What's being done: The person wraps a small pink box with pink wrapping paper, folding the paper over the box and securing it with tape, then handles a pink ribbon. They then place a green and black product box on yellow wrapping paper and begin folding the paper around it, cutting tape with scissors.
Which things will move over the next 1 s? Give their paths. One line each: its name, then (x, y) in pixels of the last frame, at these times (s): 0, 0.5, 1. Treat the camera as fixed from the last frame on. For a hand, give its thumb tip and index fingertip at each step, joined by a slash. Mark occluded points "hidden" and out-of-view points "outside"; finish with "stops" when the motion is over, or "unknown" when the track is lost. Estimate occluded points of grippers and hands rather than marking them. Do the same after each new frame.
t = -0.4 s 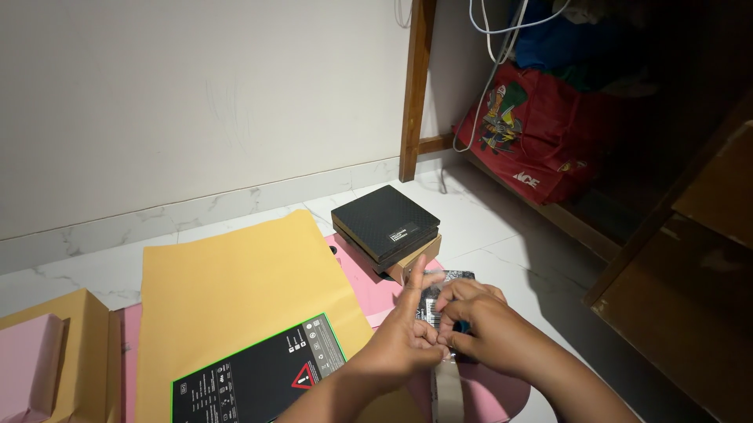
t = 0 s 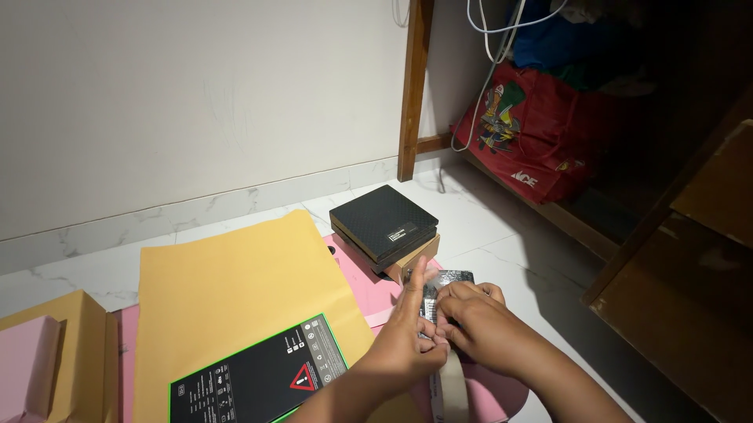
left hand: (444, 350)/(419, 258) (441, 349)/(441, 257) (441, 350)/(415, 255)
right hand: (443, 333)/(443, 324) (438, 330)/(439, 323) (433, 323)/(433, 304)

